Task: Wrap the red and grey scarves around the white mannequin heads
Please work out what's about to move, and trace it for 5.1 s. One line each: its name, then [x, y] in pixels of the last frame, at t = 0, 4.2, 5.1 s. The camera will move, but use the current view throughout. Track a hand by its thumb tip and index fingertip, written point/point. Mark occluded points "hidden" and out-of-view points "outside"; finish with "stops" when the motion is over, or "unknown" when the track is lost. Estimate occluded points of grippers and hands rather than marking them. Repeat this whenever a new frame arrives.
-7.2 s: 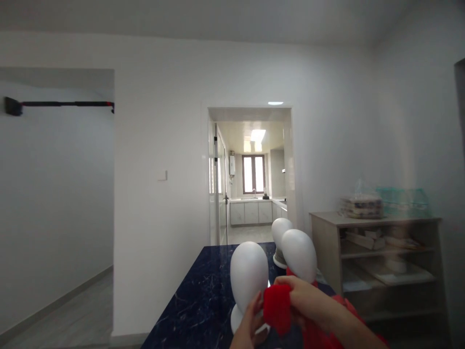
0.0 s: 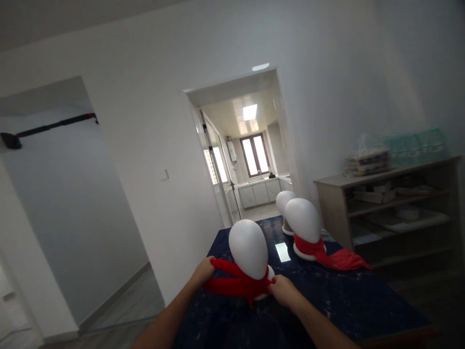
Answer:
white mannequin head: [250, 256] hidden [240, 227]
deep red scarf: [240, 284] [274, 259] [274, 259]
left hand: [217, 265]/[220, 268] [244, 275]/[248, 274] [247, 268]/[254, 257]

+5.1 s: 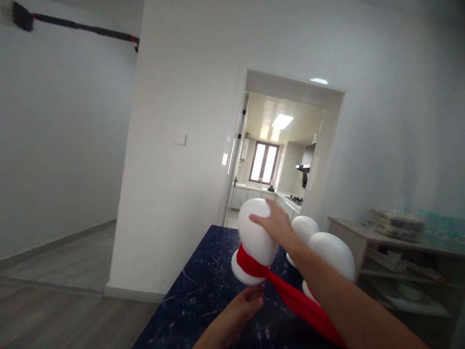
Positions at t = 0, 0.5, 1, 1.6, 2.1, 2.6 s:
white mannequin head: [256, 239] [269, 259] [271, 261] [267, 259] stops
deep red scarf: [280, 289] [280, 289] [294, 312] [313, 329] [336, 312] [329, 327]
right hand: [249, 215]/[263, 199] [263, 238]/[283, 224] [306, 333]/[300, 308] outside outside outside

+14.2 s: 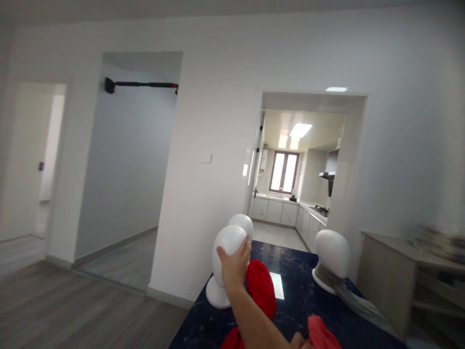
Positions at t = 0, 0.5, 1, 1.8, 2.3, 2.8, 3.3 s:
white mannequin head: [331, 259] [331, 259] [331, 259] [331, 259] [331, 259] [335, 258] [327, 268]
light red sheer scarf: hidden [313, 341] [287, 314] [262, 288] [261, 276] stops
grey scarf: [352, 300] [352, 300] [352, 300] [352, 300] [352, 300] [348, 288] [344, 301]
right hand: [220, 247]/[246, 235] [299, 299]/[291, 289] outside [263, 313]/[260, 309] [349, 320]/[342, 316] [340, 288]/[342, 284] [337, 295]/[334, 293]

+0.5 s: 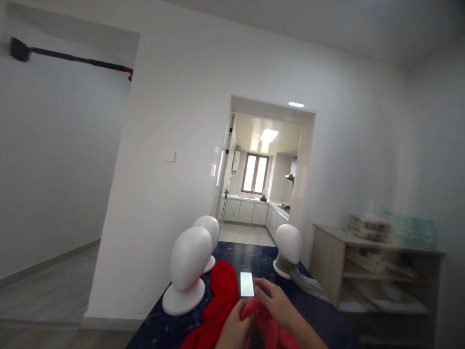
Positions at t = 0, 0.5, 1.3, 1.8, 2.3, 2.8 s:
white mannequin head: [288, 249] [288, 249] [288, 249] [288, 249] [290, 249] [283, 259]
light red sheer scarf: [266, 325] [243, 305] [225, 288] [227, 277] stops
left hand: [261, 313]/[259, 310] [262, 243]/[256, 235] unknown
right hand: [255, 290]/[250, 283] outside/[240, 340] [224, 312]/[222, 309] [300, 300]/[295, 298] [295, 274]/[297, 271] [292, 280]/[290, 280]

